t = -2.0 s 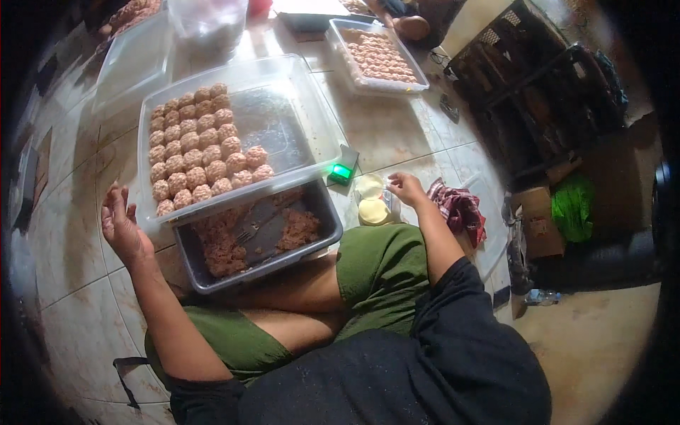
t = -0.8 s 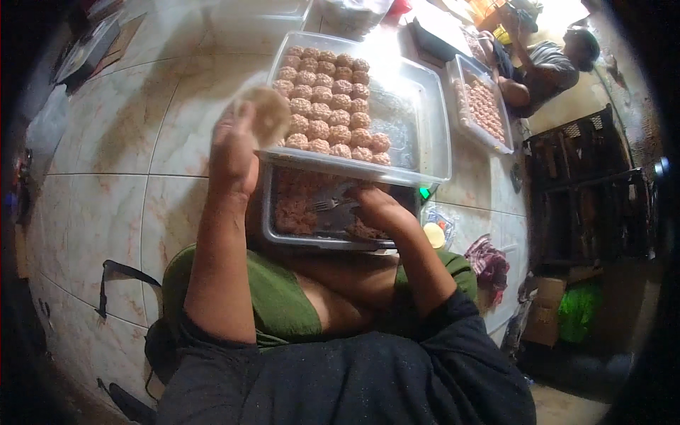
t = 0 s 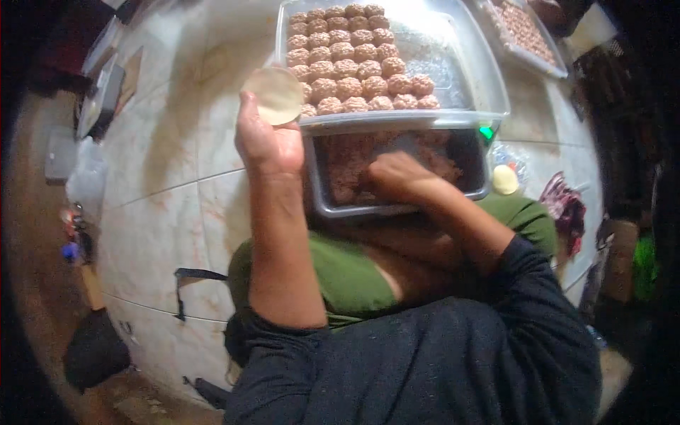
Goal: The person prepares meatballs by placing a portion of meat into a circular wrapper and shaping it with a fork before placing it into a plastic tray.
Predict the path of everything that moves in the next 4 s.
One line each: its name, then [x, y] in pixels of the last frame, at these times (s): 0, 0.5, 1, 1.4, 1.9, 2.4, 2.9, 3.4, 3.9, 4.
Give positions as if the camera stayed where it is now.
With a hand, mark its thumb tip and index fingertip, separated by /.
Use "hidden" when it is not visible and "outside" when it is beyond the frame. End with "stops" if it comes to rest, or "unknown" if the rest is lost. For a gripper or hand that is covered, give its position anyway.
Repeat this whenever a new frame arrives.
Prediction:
round dumpling wrapper: [273, 96] [274, 102] [361, 124] [344, 124] [337, 119] [360, 120] [274, 110] [276, 108] [329, 109] [345, 111]
metal fork: [378, 170] [367, 176] [444, 111] [406, 117] [376, 125] [393, 125] [406, 142] [388, 153] [401, 119] [392, 119]
left hand: [244, 88]/[265, 69] [244, 94]/[261, 76] [327, 98]/[360, 86] [306, 106]/[343, 87] [297, 109]/[330, 90] [299, 101]/[352, 85] [202, 121]/[257, 82] [208, 115]/[265, 83] [259, 97]/[322, 73] [288, 94]/[338, 73]
right hand: [374, 186]/[372, 184] [380, 178]/[377, 172] [445, 128]/[443, 112] [428, 124]/[424, 114] [409, 135]/[405, 125] [414, 132]/[410, 122] [417, 159]/[416, 158] [406, 158]/[398, 157] [432, 144]/[414, 127] [419, 137]/[402, 119]

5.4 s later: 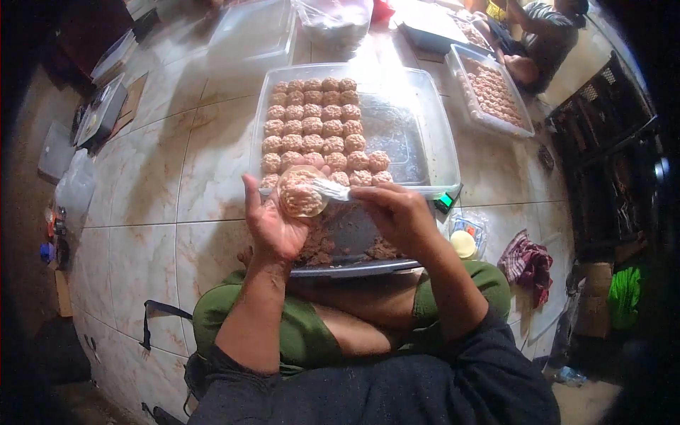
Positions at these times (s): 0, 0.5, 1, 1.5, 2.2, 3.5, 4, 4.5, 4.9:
round dumpling wrapper: [302, 191] [304, 189] [339, 229] [333, 219] [318, 213] [317, 219] [285, 199] [308, 210] [323, 214]
metal fork: [340, 191] [351, 180] [379, 181] [380, 180] [371, 194] [360, 224] [345, 214] [339, 202] [340, 215]
left hand: [243, 173]/[304, 158] [253, 170]/[304, 156] [281, 178]/[346, 178] [335, 240]/[325, 146] [357, 230]/[311, 145] [362, 223]/[288, 148] [329, 212]/[256, 149] [349, 216]/[321, 168] [349, 218]/[336, 202]
right hand: [368, 204]/[359, 191] [376, 201]/[366, 187] [365, 209]/[357, 205] [373, 194]/[356, 195] [357, 216]/[348, 196] [349, 225]/[340, 228] [335, 229]/[330, 226] [346, 215]/[341, 206] [365, 213]/[361, 203]

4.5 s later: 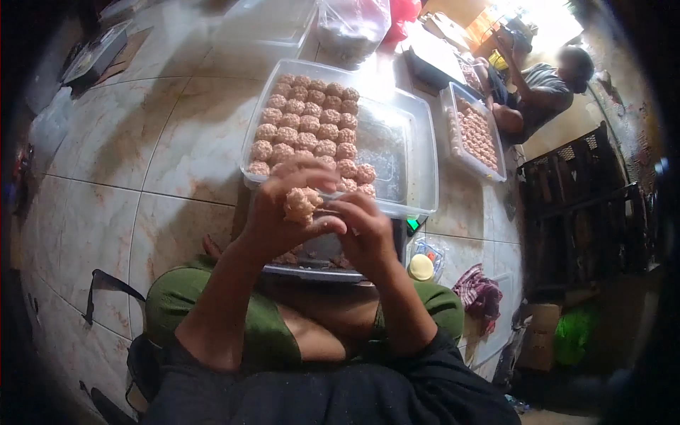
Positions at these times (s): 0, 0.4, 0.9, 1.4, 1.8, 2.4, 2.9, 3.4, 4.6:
round dumpling wrapper: [302, 205] [312, 212] [310, 208] [308, 191] [303, 204] [304, 201] [312, 205] [313, 207] [292, 192]
metal fork: [329, 204] [330, 217] [328, 215] [357, 195] [334, 210] [337, 205] [336, 209] [342, 211] [301, 238]
left hand: [340, 220]/[325, 167] [337, 222]/[327, 204] [331, 216]/[323, 206] [332, 215]/[290, 145] [326, 210]/[323, 186] [332, 211]/[315, 173] [334, 216]/[327, 187] [333, 218]/[323, 201] [320, 192]/[307, 160]
right hand: [333, 218]/[331, 208] [354, 220]/[353, 209] [345, 221]/[347, 207] [366, 205]/[361, 199] [347, 214]/[347, 202] [352, 213]/[351, 204] [348, 216]/[345, 202] [363, 219]/[362, 207] [307, 243]/[303, 238]

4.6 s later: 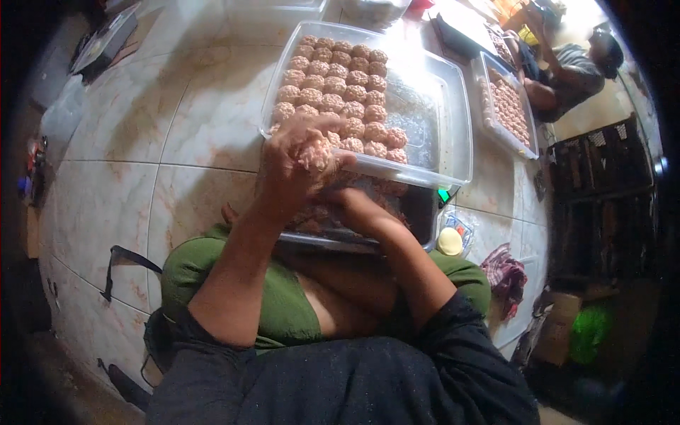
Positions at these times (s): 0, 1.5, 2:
round dumpling wrapper: [313, 154] [330, 162] [319, 163]
metal fork: [324, 205] [379, 159] [345, 170]
left hand: [344, 154]/[330, 119] [364, 179]/[315, 101] [334, 178]/[337, 158]
right hand: [331, 211]/[327, 205] [384, 179]/[382, 170] [363, 183]/[365, 162]

